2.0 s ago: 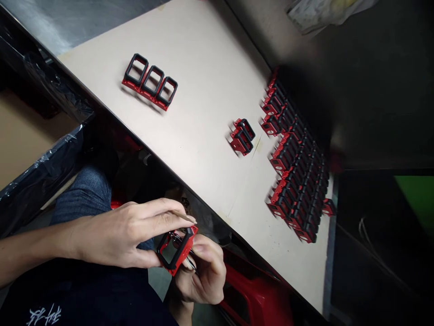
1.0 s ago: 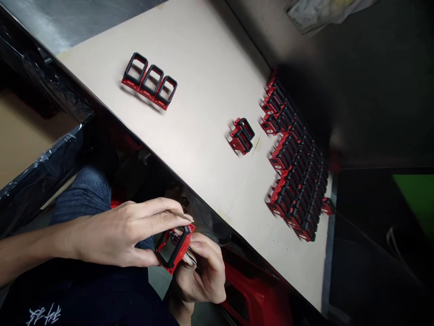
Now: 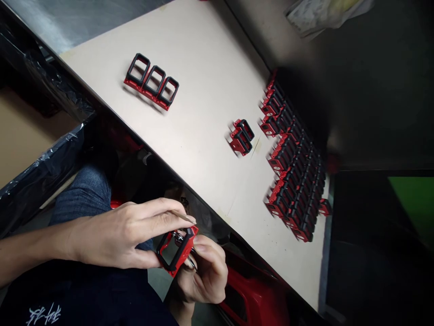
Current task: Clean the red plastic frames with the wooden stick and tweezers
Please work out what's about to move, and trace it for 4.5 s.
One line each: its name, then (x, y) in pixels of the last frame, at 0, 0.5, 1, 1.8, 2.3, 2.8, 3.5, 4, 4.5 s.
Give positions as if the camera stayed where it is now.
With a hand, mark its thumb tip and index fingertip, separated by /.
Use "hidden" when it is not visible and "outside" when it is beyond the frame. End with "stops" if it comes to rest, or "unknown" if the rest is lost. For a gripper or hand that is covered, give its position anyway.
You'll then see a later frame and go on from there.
red plastic frame with black rim: (177, 249) (177, 249) (176, 247) (175, 245) (158, 233) (159, 238) (162, 241) (156, 221) (167, 218)
wooden stick: (176, 213) (175, 213) (174, 213) (172, 211) (157, 190) (163, 194) (168, 198) (167, 183) (210, 191)
small metal tweezers: (190, 258) (189, 257) (188, 255) (190, 249) (210, 238) (194, 231) (193, 230) hidden hidden
left hand: (160, 246)/(197, 231) (161, 243)/(195, 231) (158, 242)/(192, 230) (158, 246)/(195, 226) (145, 258)/(183, 207) (152, 272)/(182, 211) (163, 267)/(190, 216) (155, 261)/(175, 194) (168, 266)/(186, 193)
right hand: (188, 253)/(194, 243) (188, 251)/(192, 242) (188, 251)/(191, 241) (191, 247)/(194, 241) (217, 233)/(208, 231) (176, 227)/(181, 226) (174, 220)/(182, 227) (172, 207)/(169, 197) (195, 204)/(182, 207)

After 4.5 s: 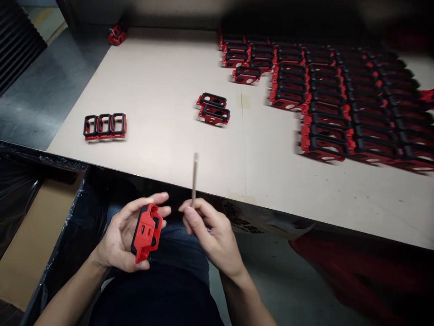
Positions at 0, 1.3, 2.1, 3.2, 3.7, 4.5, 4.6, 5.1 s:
red plastic frame with black rim: (146, 233) (124, 130) stops
red plastic frame with black rim: (214, 115) (214, 115) (190, 157) (190, 175) (184, 189) (172, 196) (170, 197) (153, 213)
wooden stick: (194, 186) (315, 155) (344, 201) (251, 212) (272, 231) (250, 246) (234, 244) (193, 244)
left hand: (151, 280)/(153, 202) (132, 133)/(135, 112) (214, 153)/(184, 172) (212, 185)/(190, 194) (200, 190)/(187, 211) (161, 176)/(158, 194) (159, 175)/(165, 195) (147, 212)/(163, 182)
right hand: (183, 206)/(177, 214) (268, 175)/(244, 192) (255, 177)/(243, 171) (210, 171)/(202, 179) (198, 177)/(191, 199) (182, 189)/(178, 208) (179, 194)/(173, 209) (169, 217)/(159, 211)

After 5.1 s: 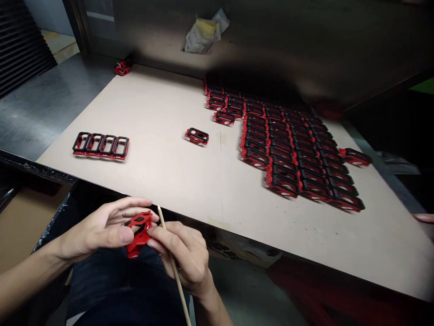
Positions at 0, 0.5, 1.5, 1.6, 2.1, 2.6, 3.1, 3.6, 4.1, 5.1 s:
red plastic frame with black rim: (139, 233) (136, 228) (156, 240) (162, 243) (271, 257) hidden hidden hidden hidden hidden
red plastic frame with black rim: (197, 137) (197, 137) (197, 137) (197, 137) (197, 137) (197, 137) (195, 142) (162, 219) (150, 230) (142, 237)
wooden stick: (174, 267) (184, 269) (203, 301) (211, 310) (277, 287) (277, 294) (278, 305) (233, 272) (199, 274) (192, 281)
left hand: (135, 232)/(151, 202) (136, 263)/(145, 199) (153, 251)/(165, 213) (157, 253)/(170, 216) (174, 263)/(190, 244) (202, 189)/(207, 183) (208, 149)/(206, 142) (173, 231)/(168, 222) (157, 252)/(148, 250) (146, 248)/(159, 241)
right hand: (154, 239)/(146, 232) (164, 232)/(155, 231) (164, 242)/(155, 250) (167, 244)/(159, 253) (253, 241)/(249, 244) unknown

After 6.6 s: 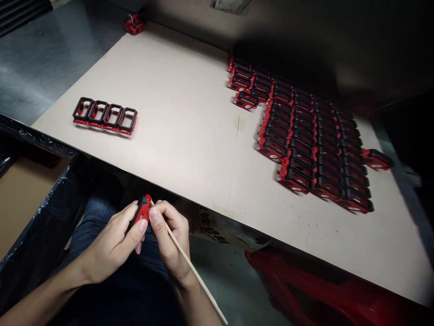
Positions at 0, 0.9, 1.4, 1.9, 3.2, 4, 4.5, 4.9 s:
red plastic frame with black rim: (142, 212) (139, 213) (138, 214) (137, 216) (135, 220) (128, 229) (130, 230) (130, 226)
wooden stick: (188, 261) (184, 250) (178, 254) (183, 256) (162, 264) (154, 269) (163, 268) (166, 265)
left hand: (147, 216)/(150, 228) (139, 201)/(143, 233) (136, 203)/(134, 240) (141, 210)/(137, 242) (133, 203)/(142, 230) (136, 194)/(145, 209) (137, 205)/(145, 209) (135, 202)/(146, 199)
right hand: (149, 206)/(149, 226) (147, 204)/(147, 221) (145, 207)/(142, 228) (145, 211)/(141, 231) (133, 225)/(138, 234) (132, 227)/(134, 241) (134, 225)/(138, 240) (135, 222)/(139, 237)

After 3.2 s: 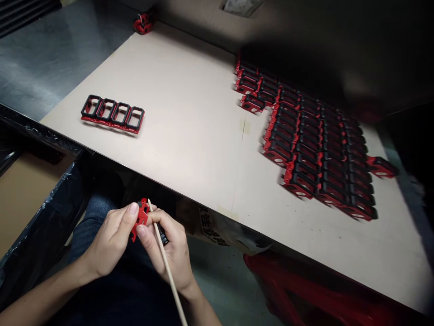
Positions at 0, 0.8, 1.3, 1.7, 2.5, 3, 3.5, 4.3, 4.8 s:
red plastic frame with black rim: (141, 218) (135, 227) (137, 229) (137, 224) (130, 224) (133, 221) (136, 220) (137, 220) (133, 228)
wooden stick: (167, 263) (159, 268) (167, 268) (170, 265) (158, 266) (170, 262) (173, 263) (173, 264) (167, 268)
left hand: (138, 202)/(146, 229) (142, 193)/(150, 208) (143, 204)/(149, 208) (141, 201)/(151, 198) (124, 218)/(143, 208) (129, 203)/(149, 231) (128, 204)/(150, 227) (133, 210)/(152, 225) (123, 221)/(145, 212)
right hand: (138, 223)/(143, 233) (137, 225)/(138, 240) (139, 224)/(142, 238) (140, 221)/(144, 236) (136, 232)/(132, 235) (140, 227)/(140, 232) (142, 228)/(141, 236) (142, 227)/(142, 238) (140, 238)/(136, 237)

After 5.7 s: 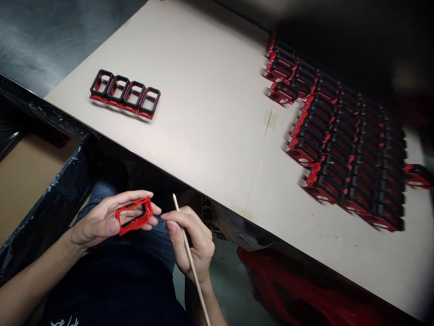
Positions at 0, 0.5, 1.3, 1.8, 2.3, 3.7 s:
red plastic frame with black rim: (134, 216) (149, 218) (140, 219) (140, 225) (141, 219) (152, 238)
wooden stick: (191, 259) (183, 258) (186, 263) (138, 193) (131, 188) (148, 204)
small metal tweezers: hidden hidden hidden hidden (180, 224) (168, 258)
left hand: (123, 221)/(152, 194) (146, 204)/(157, 223) (143, 256)/(153, 193) (136, 269)/(154, 199) (147, 249)/(151, 198) (161, 263)/(158, 212)
right hand: (167, 219)/(159, 218) (158, 212)/(158, 227) (154, 220)/(152, 225) (143, 222)/(146, 239) (172, 229)/(168, 207) (166, 259)/(163, 245)

